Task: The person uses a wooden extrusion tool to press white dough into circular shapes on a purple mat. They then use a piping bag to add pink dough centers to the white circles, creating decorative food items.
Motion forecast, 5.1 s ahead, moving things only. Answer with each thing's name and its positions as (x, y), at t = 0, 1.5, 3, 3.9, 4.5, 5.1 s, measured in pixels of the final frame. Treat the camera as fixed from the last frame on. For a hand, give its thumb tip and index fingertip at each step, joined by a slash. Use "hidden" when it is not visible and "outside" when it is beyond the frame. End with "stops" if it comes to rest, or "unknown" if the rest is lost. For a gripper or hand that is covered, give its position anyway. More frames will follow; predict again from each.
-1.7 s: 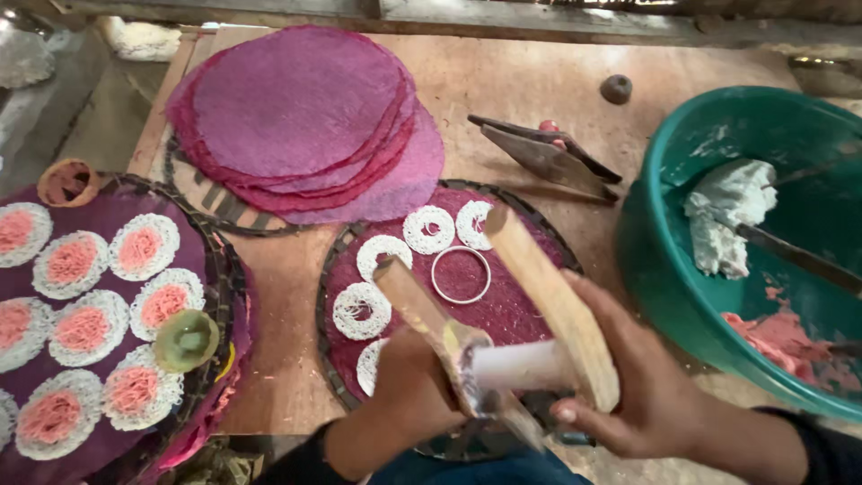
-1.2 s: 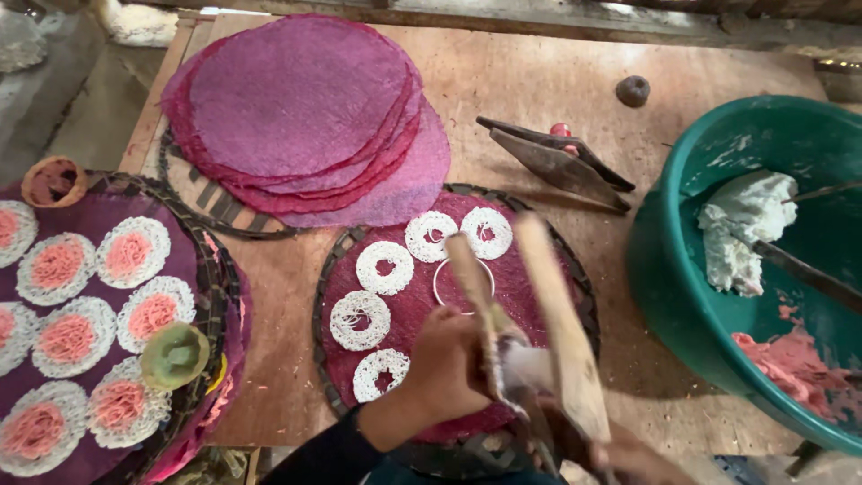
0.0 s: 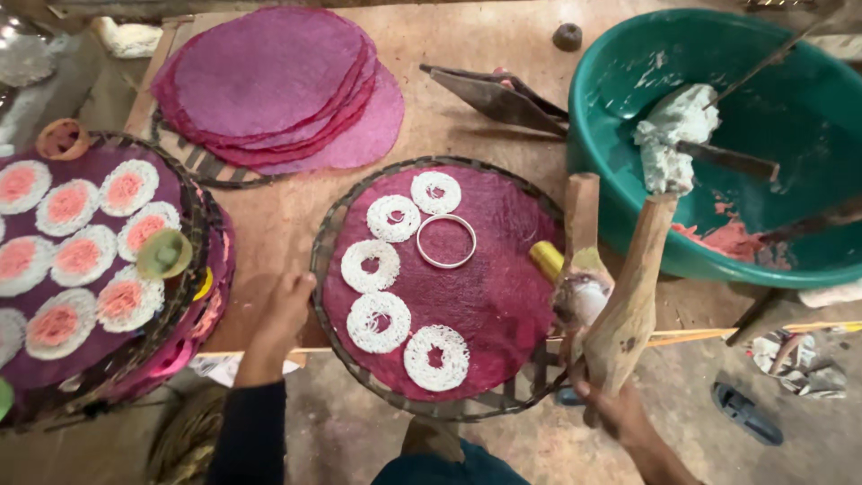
wooden press half with brass barrel: (576, 294) (414, 158) (389, 174) (426, 171) (290, 200) (304, 210)
wooden press handle with white plunger: (622, 323) (477, 140) (409, 147) (465, 148) (310, 161) (308, 170)
thin white ring mold: (446, 241) (446, 241) (446, 241) (446, 241) (423, 242) (466, 232)
round woven tray with magenta mat and white dough rings: (442, 287) (423, 223) stops
left hand: (309, 277)/(310, 276) (276, 110)/(257, 82) (282, 131)/(295, 133) (282, 114)/(315, 86) (350, 184)/(323, 162) (358, 193)/(327, 170)
right hand: (579, 378)/(580, 353) (508, 197)/(489, 174) (441, 144)/(487, 173) (483, 143)/(513, 174) (408, 237)/(403, 198) (447, 240)/(459, 171)

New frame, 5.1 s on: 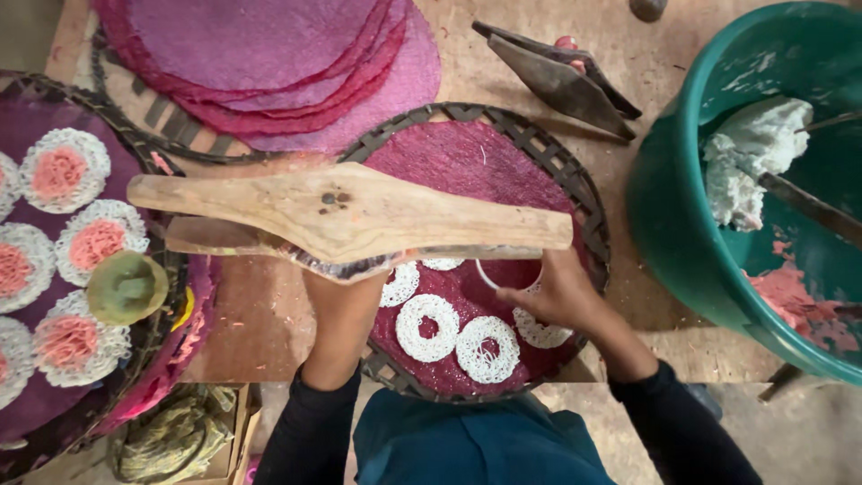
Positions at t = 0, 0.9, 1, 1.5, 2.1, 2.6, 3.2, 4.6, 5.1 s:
wooden press half with brass barrel: (337, 267) (511, 267) (537, 280) (500, 268) (519, 268) (472, 264) (506, 261) (593, 356) (708, 349)
wooden press handle with white plunger: (343, 213) (585, 264) (605, 272) (539, 255) (556, 251) (512, 250) (547, 253) (738, 314) outside
left hand: (407, 249)/(367, 212) (469, 228)/(503, 238) (441, 185)/(478, 200) (401, 150)/(416, 182) (424, 166)/(427, 198) (359, 155)/(375, 189) (493, 238)/(504, 230) (612, 314)/(613, 275) (775, 424)/(759, 361)
right hand: (498, 294)/(523, 213) (635, 343)/(585, 303) (652, 343)/(603, 311) (576, 266)/(594, 320) (588, 264)/(633, 312) (541, 261)/(565, 297) (578, 269)/(593, 299) (763, 200)/(791, 154) outside

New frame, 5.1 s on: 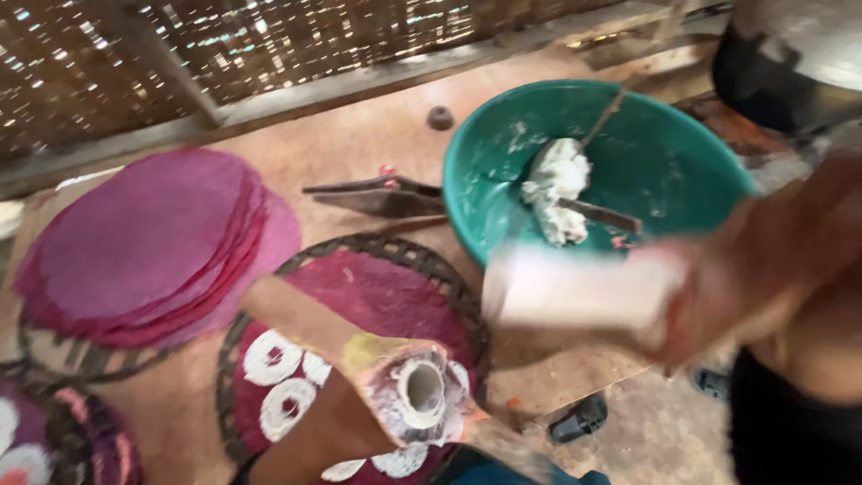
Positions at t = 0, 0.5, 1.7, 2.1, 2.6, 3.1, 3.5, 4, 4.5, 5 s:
wooden press half with brass barrel: (411, 391) (489, 257) (491, 216) (508, 205) (496, 250) (471, 271) (410, 266) (373, 242) (209, 407) (269, 332)
wooden press handle with white plunger: (660, 296) (507, 143) (478, 154) (495, 145) (426, 169) (381, 211) (347, 222) (320, 217) (406, 319) (450, 378)
flat dark dough spatula: (599, 216) hidden (611, 185) (677, 242) (672, 294) (593, 317) (527, 249) (528, 287) (641, 200) (619, 204)
left hand: (469, 430)/(466, 380) (524, 261)/(518, 239) (528, 199)/(506, 187) (554, 188)/(525, 178) (500, 202)/(459, 193) (468, 217)/(454, 213) (417, 222)/(403, 216) (333, 240)/(317, 234) (322, 382)/(290, 342) (322, 336)/(314, 286)
right hand: (662, 171)/(670, 166) (567, 200)/(561, 185) (547, 180)/(547, 174) (599, 237)/(598, 243) (724, 315)/(699, 284) (565, 327)/(529, 279) (579, 292)/(583, 268) (572, 309)/(559, 295) (576, 184)/(577, 189) (512, 315)/(447, 343)

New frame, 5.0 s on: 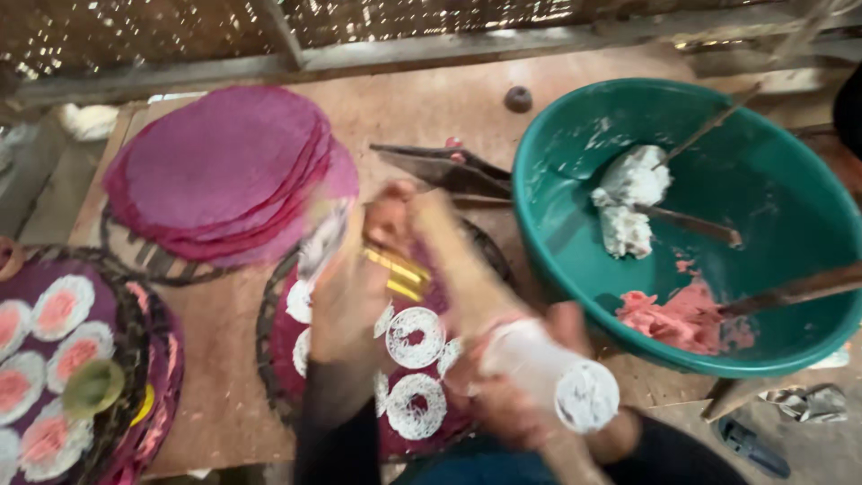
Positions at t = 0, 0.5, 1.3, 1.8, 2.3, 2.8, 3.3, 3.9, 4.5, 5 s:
wooden press half with brass barrel: (343, 253) (396, 379) (364, 314) (378, 324) (395, 324) (402, 323) (218, 401) (245, 392) (360, 381) (434, 229)
wooden press handle with white plunger: (496, 344) (521, 355) (408, 289) (410, 304) (421, 304) (468, 317) (218, 350) (240, 346) (410, 368) (493, 231)
thin white ring mold: (415, 337) (415, 337) (415, 337) (415, 337) (415, 337) (416, 345) (418, 354) (451, 300) (380, 401) (380, 401)
round woven tray with magenta mat and white dough rings: (391, 337) (391, 337) (391, 337) (391, 337) (391, 337) (391, 337) (391, 337) (391, 337) (391, 337) (395, 319)
left hand: (389, 270)/(392, 222) (438, 396)/(414, 353) (186, 261)/(268, 213) (276, 254)/(291, 271) (283, 255)/(308, 251) (418, 348)/(406, 298) (285, 373)/(252, 351) (300, 375)/(270, 346) (379, 384)/(355, 359) (498, 404)/(489, 383)
right hand: (575, 296)/(498, 311) (510, 405)/(528, 284) (491, 315)/(477, 329) (453, 299)/(475, 346) (465, 301)/(494, 348) (514, 313)/(491, 341) (408, 378)/(385, 331) (437, 335)/(430, 261) (447, 429)/(422, 402) (477, 324)/(467, 286)

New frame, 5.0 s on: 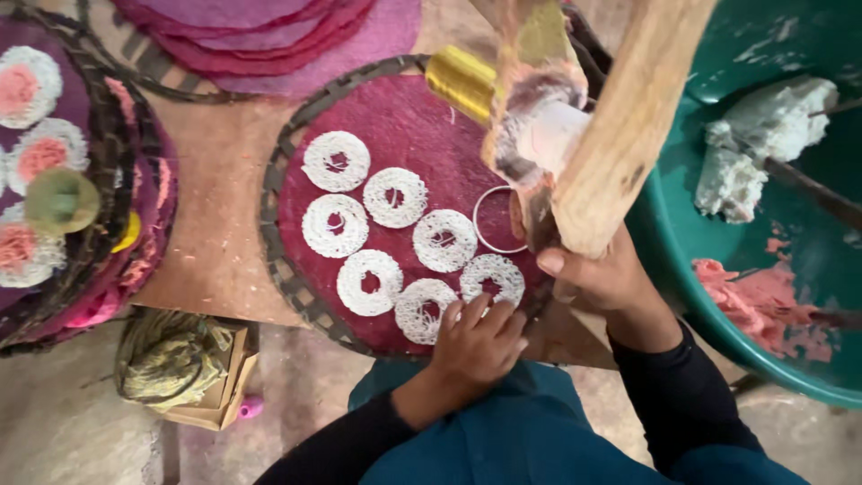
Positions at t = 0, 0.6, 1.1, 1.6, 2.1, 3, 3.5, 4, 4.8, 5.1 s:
wooden press half with brass barrel: (528, 121) (537, 148) (504, 143) (318, 294) (338, 295) (356, 284) (336, 312) (310, 304) (278, 310) (272, 308)
wooden press handle with white plunger: (613, 148) (606, 170) (571, 160) (385, 278) (375, 265) (390, 257) (364, 281) (369, 267) (319, 264) (310, 261)
round woven tray with magenta mat and white dough rings: (418, 209) (417, 230) (402, 218) (399, 212) stops
left hand: (524, 341)/(522, 317) (535, 349)/(531, 341) (318, 371)/(328, 362) outside/(103, 137) (142, 234)/(187, 259) (192, 218)/(217, 247) (141, 240)/(186, 244) (378, 305)/(350, 241) (363, 302)/(328, 254) (355, 296)/(325, 254)
right hand: (548, 264)/(543, 210) (571, 270)/(552, 223) (544, 257)/(525, 216) (479, 318)/(458, 272) (441, 244)/(451, 288) (426, 251)/(492, 271) (411, 270)/(456, 295) (489, 238)/(467, 243) (407, 280)/(398, 236) (410, 283)/(400, 247)

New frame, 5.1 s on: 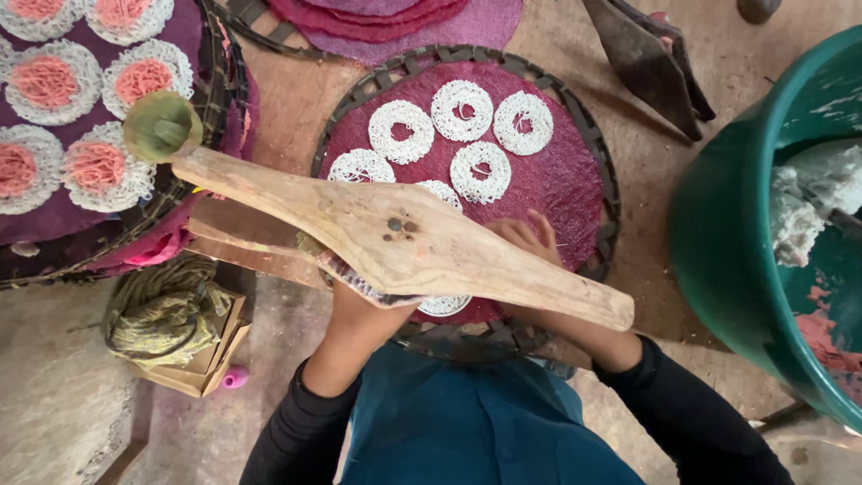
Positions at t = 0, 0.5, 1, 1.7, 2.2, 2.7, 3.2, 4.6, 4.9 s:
wooden press half with brass barrel: (353, 278) (356, 274) (354, 269) (373, 274) (638, 346) (660, 361) (703, 331) outside outside
wooden press handle with white plunger: (397, 238) (399, 234) (389, 225) (399, 242) (782, 378) outside outside outside outside
thin white ring mold: (442, 296) (442, 296) (442, 289) (498, 232) stops
flat dark dough spatula: (842, 222) (842, 222) (842, 222) (842, 222) (842, 222) (842, 222) hidden outside outside
left hand: (436, 282)/(413, 233) (433, 279)/(407, 229) (425, 273)/(401, 226) (440, 259)/(426, 218) (619, 340)/(673, 305) (636, 388)/(642, 352) (766, 347)/(774, 329) outside outside
right hand: (480, 279)/(476, 240) (471, 273)/(470, 233) (440, 320)/(450, 255) (583, 240)/(611, 185) outside outside outside (841, 207)/(847, 204) outside/(855, 302)

